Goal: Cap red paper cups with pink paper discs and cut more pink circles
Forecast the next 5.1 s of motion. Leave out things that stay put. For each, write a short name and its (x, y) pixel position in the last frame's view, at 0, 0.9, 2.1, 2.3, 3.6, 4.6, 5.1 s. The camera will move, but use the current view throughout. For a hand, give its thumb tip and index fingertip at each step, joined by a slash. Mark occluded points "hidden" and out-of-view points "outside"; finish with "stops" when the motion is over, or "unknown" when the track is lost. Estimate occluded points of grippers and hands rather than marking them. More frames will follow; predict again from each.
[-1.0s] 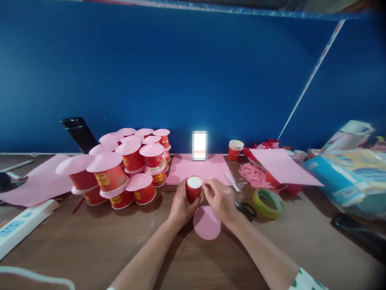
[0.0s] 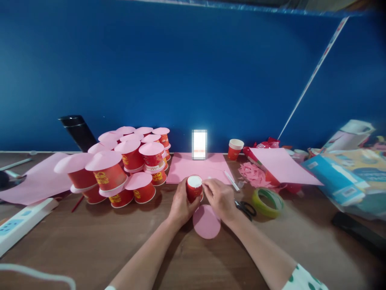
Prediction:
red paper cup: (194, 188) (194, 188) (177, 181) (180, 183) (179, 182) (190, 186) (189, 186)
white and blue glue stick: (212, 181) (212, 181) (212, 181) (217, 179) (238, 170) (213, 186) (213, 186)
left hand: (198, 195)/(193, 179) (198, 195)/(193, 178) (185, 185)/(168, 172) (187, 187)/(173, 173) (185, 186)/(170, 172) (194, 192)/(185, 177) (193, 195)/(182, 175)
right hand: (206, 186)/(202, 185) (206, 185)/(202, 185) (216, 183)/(219, 179) (217, 182)/(216, 178) (236, 171)/(237, 168) (213, 189)/(212, 183) (214, 188)/(213, 185)

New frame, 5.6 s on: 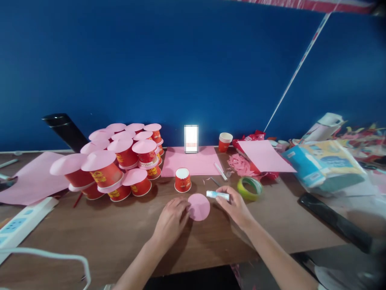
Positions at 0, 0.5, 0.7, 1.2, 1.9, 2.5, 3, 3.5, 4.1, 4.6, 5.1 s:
white and blue glue stick: (218, 195) (215, 202) (208, 210) (204, 214) (206, 210) (205, 207) stops
left hand: (188, 211)/(192, 206) (191, 219)/(196, 210) (189, 217)/(196, 208) stops
right hand: (217, 197)/(217, 194) (214, 202)/(212, 200) (208, 212)/(205, 208) (204, 217)/(201, 213) (206, 212)/(203, 211) (203, 208)/(204, 211) (204, 210)/(206, 213) (205, 210)/(207, 212) (203, 209)/(204, 210) (207, 208)/(205, 208) (205, 206)/(206, 205)

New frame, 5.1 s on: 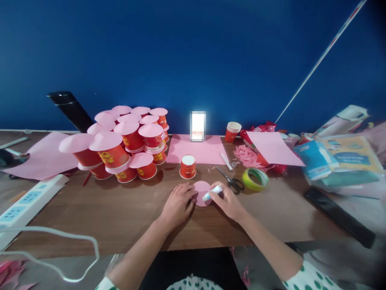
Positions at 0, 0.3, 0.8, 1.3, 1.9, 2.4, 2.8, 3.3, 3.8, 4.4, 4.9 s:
white and blue glue stick: (212, 193) (211, 193) (208, 194) (206, 199) (207, 198) (206, 200) (215, 195) (207, 199) (212, 195) (210, 193) (206, 195)
right hand: (210, 193)/(211, 191) (211, 194)/(209, 190) (208, 197)/(206, 190) (207, 203)/(204, 202) (209, 201)/(206, 200) (207, 204)/(204, 203) (215, 195)/(213, 193) (207, 203)/(208, 203) (211, 193)/(212, 195) (209, 190)/(209, 194) (205, 200)/(206, 200)

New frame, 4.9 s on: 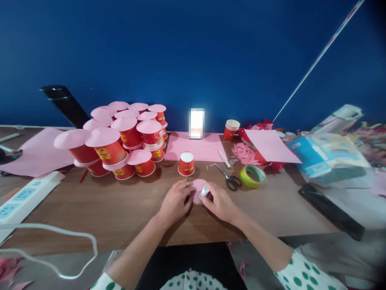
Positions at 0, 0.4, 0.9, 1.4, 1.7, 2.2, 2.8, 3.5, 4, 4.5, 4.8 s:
pink paper disc: (199, 191) (199, 191) (201, 192) (198, 190) (198, 190) (196, 194) (215, 168) (210, 167) (210, 165) (212, 167) (216, 173)
white and blue glue stick: (204, 192) (204, 192) (218, 174) (223, 162) (224, 163) (231, 166) stops
left hand: (191, 196)/(198, 190) (191, 196)/(198, 191) (191, 196)/(198, 191) (189, 193)/(192, 183) (188, 190)/(188, 182) (185, 189)/(188, 187) (207, 167)/(203, 162) (207, 170)/(205, 172) (207, 172)/(205, 173) (208, 173)/(206, 173) (210, 174)/(209, 175)
right hand: (203, 196)/(205, 196) (203, 196)/(203, 195) (216, 176)/(217, 173) (225, 164)/(223, 161) (226, 165)/(226, 163) (207, 176)/(204, 172) (219, 168)/(219, 172) (216, 168)/(215, 171) (217, 169)/(217, 172) (218, 169)/(216, 170) (224, 165)/(221, 169)

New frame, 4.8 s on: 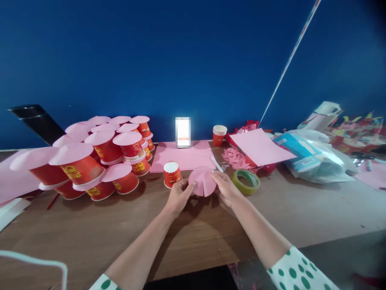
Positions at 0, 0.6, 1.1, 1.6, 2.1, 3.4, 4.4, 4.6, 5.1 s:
pink paper disc: (203, 181) (204, 181) (198, 176) (198, 176) (197, 176) (197, 175) (198, 177) stops
left hand: (196, 183)/(197, 184) (197, 184)/(197, 188) (192, 179)/(191, 183) (196, 182)/(194, 183) (196, 181)/(194, 183) (200, 184)/(195, 179) (200, 184)/(196, 175) stops
right hand: (209, 172)/(208, 177) (209, 172)/(207, 176) (206, 177)/(208, 179) (206, 176)/(208, 179) (204, 175)/(205, 179) (202, 176)/(207, 179) (199, 182)/(200, 173) (201, 180)/(202, 173) (201, 180)/(203, 172)

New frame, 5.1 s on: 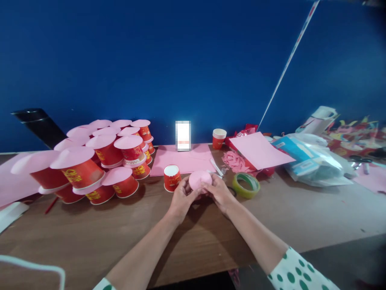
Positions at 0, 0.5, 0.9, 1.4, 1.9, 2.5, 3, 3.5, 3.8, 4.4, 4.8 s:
red paper cup: (172, 178) (172, 178) (172, 178) (172, 178) (172, 178) (173, 181) (172, 184) (174, 183) (178, 177) (166, 173) (162, 171)
pink paper disc: (200, 181) (200, 182) (201, 181) (204, 180) (200, 185) (198, 205) (197, 213) (206, 196) (204, 192) (188, 172) (182, 169)
left hand: (202, 189)/(196, 176) (203, 191)/(195, 178) (203, 190)/(196, 178) (174, 180)/(176, 179) (178, 186)/(161, 171) (171, 186)/(166, 176) (160, 188)/(165, 182) (163, 181)/(177, 179) (168, 175)/(180, 175) (154, 173)/(165, 168) (150, 171)/(160, 167)
right hand: (202, 183)/(203, 176) (201, 184)/(200, 177) (203, 179)/(202, 176) (211, 177)/(209, 177) (205, 188)/(208, 178) (203, 203)/(202, 195) (207, 205)/(202, 199) (213, 192)/(212, 183) (211, 188)/(210, 183) (196, 170)/(197, 166) (188, 170)/(188, 160)

